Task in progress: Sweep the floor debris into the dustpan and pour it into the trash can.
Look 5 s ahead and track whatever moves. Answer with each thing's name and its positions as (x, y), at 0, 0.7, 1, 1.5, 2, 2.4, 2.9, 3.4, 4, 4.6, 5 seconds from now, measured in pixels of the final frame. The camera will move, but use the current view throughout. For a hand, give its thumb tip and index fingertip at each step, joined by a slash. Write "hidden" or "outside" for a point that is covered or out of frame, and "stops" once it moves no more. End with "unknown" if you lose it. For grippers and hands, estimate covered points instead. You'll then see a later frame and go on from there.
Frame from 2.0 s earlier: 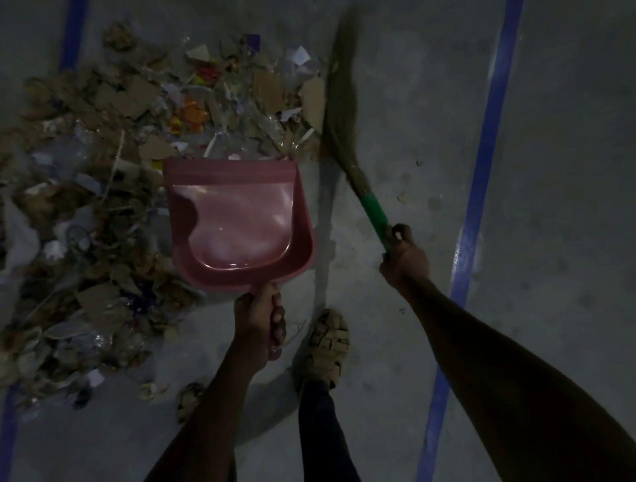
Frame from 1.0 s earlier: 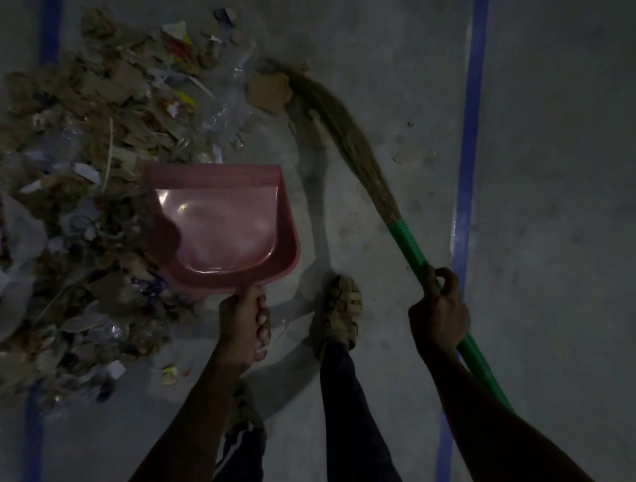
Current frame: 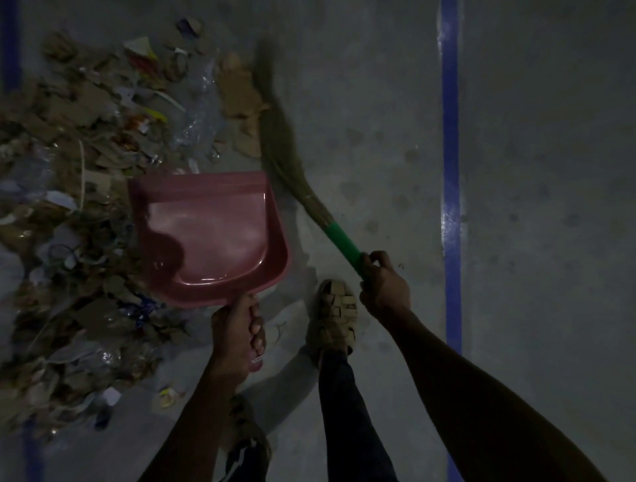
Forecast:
pink plastic dustpan: (210, 241) (187, 242) (215, 192) (211, 110) (193, 62) (132, 46) (78, 195) (85, 331) (46, 436) outside outside
grass broom with green handle: (330, 229) (362, 179) (338, 189) (388, 58) (319, 1) (257, 5) (209, 166) (254, 188) (168, 296) (140, 328) (121, 360)
left hand: (255, 301)/(256, 314) (241, 297)/(246, 312) (270, 258)/(275, 270) (255, 172)/(262, 181) (240, 120)/(247, 123) (200, 105)/(203, 109) (156, 227)/(165, 242) (159, 360)/(163, 381) (121, 463)/outside outside outside
right hand: (365, 286)/(363, 256) (386, 238)/(389, 213) (393, 236)/(385, 205) (411, 128)/(415, 101) (348, 63)/(351, 34) (315, 36)/(302, 10) (257, 182)/(248, 168) (318, 240)/(308, 210) (218, 340)/(215, 308) (212, 393)/(194, 361) (194, 421)/(177, 393)

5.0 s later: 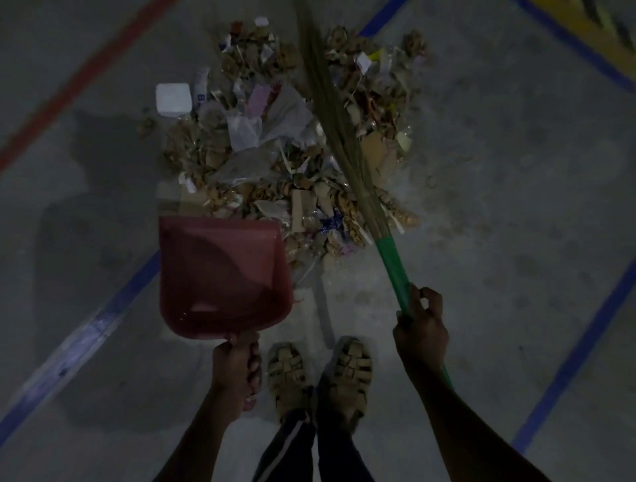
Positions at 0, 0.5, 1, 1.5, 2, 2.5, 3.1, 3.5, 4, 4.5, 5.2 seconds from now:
pink plastic dustpan: (225, 278) (224, 260) (183, 346) (185, 335) (169, 369) (92, 393) (21, 380) outside outside outside outside
grass broom with green handle: (384, 240) (381, 248) (328, 336) (354, 280) (312, 315) (225, 319) (206, 255) (187, 197) (135, 248) (111, 234) (140, 291)
left hand: (257, 337)/(256, 352) (269, 318)/(269, 336) (240, 381)/(244, 396) (247, 368)/(250, 382) (231, 397)/(233, 412) (167, 411)/(164, 431) (98, 395)/(92, 417) (55, 318)/(46, 333) (33, 295)/(24, 304) (3, 325)/outside outside
right hand: (399, 319)/(409, 291) (400, 321)/(411, 295) (385, 383)/(373, 359) (398, 336)/(397, 311) (372, 375)/(360, 341) (272, 357)/(273, 329) (248, 301)/(255, 277) (216, 255)/(229, 237) (163, 269)/(175, 251) (138, 265)/(137, 243) (156, 339)/(162, 315)

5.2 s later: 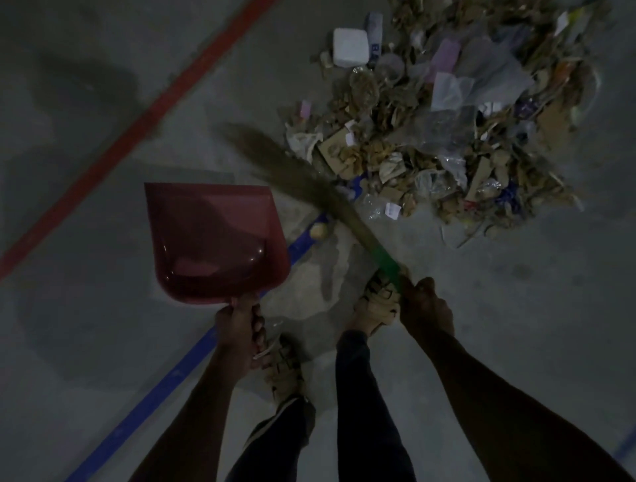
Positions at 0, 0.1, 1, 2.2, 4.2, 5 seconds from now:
pink plastic dustpan: (217, 244) (229, 241) (302, 188) (251, 197) (252, 59) (285, 70)
grass broom with green handle: (375, 248) (393, 234) (453, 152) (387, 201) (373, 128) (380, 141)
left hand: (257, 299)/(257, 314) (265, 297)/(265, 311) (323, 244)/(327, 254) (285, 253)/(286, 264) (227, 86)/(214, 85) (259, 77)/(251, 70)
right hand: (405, 297)/(401, 274) (416, 282)/(415, 258) (460, 209)/(471, 185) (412, 261)/(415, 233) (340, 157)/(369, 145) (348, 163)/(379, 154)

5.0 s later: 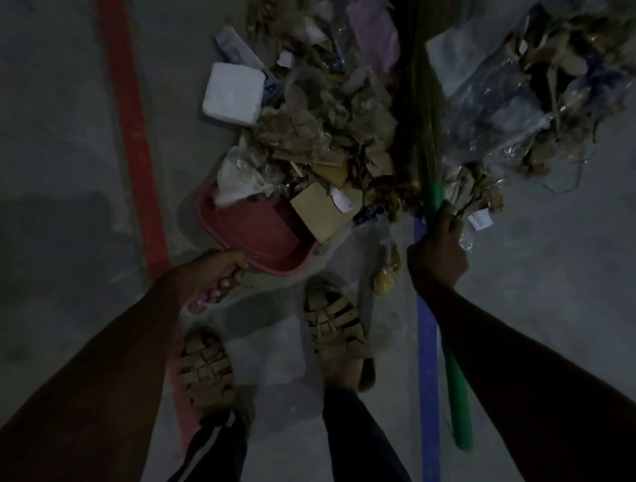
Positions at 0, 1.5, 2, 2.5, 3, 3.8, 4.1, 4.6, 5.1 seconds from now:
pink plastic dustpan: (260, 227) (276, 207) (204, 166) hidden hidden hidden hidden hidden hidden
grass broom with green handle: (432, 189) (385, 232) (458, 246) hidden hidden hidden hidden hidden hidden
clump of cardboard and paper scraps: (313, 144) (300, 151) (303, 109) outside hidden hidden hidden outside outside
left hand: (246, 265)/(236, 275) (264, 240)/(252, 251) (205, 284)/(171, 335) unknown
right hand: (423, 247)/(447, 205) (392, 284)/(404, 244) (476, 374)/(506, 275) unknown

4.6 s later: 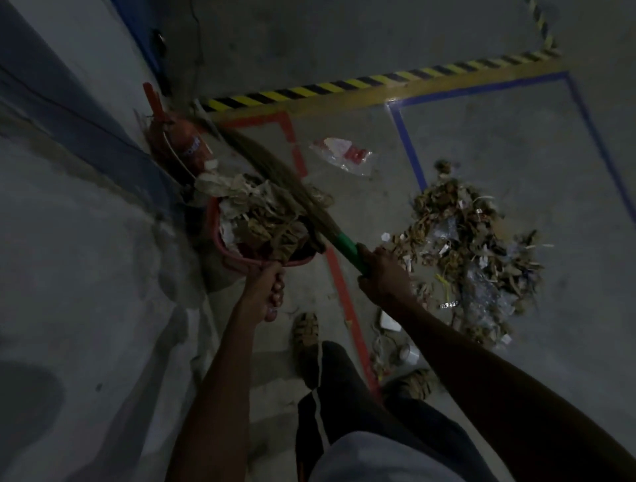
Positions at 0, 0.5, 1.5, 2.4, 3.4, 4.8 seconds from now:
pink plastic dustpan: (263, 231) (263, 233) (276, 281) (338, 368) (307, 395) outside
grass broom with green handle: (340, 240) (346, 243) (392, 297) (404, 369) (387, 359) (378, 443)
clump of cardboard and paper scraps: (263, 214) (269, 222) (249, 223) stops
left hand: (282, 272)/(278, 279) (278, 256)/(272, 260) (298, 320)/(296, 325) (359, 396)/(358, 409) (332, 421)/(331, 433) outside
right hand: (362, 277)/(360, 241) (368, 280)/(365, 246) (402, 335)/(408, 323) (416, 397)/(418, 381) (397, 386)/(399, 370) (397, 458)/(388, 441)

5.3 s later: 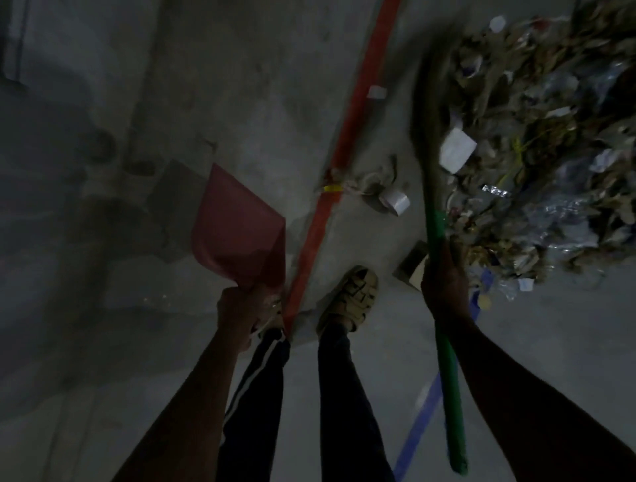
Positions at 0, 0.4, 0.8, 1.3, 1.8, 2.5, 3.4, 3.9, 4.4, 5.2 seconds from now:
pink plastic dustpan: (241, 233) (268, 216) (308, 210) (362, 210) (399, 177) (380, 79) outside outside outside outside
grass broom with green handle: (434, 214) (413, 269) (546, 253) (469, 310) (586, 257) (447, 151) (417, 20) (549, 10) outside outside
left hand: (268, 276)/(259, 304) (295, 263)/(284, 291) (320, 267)/(309, 287) (361, 261)/(350, 282) (391, 231)/(378, 250) (382, 150)/(373, 164) (337, 54)/(323, 74) outside outside outside
right hand: (430, 263)/(443, 240) (420, 305)/(423, 287) (523, 292)/(538, 279) (462, 348)/(472, 333) (550, 300)/(573, 283) (445, 195)/(452, 177) (407, 61)/(416, 51) (525, 43)/(537, 44) outside (635, 9)/(626, 25)

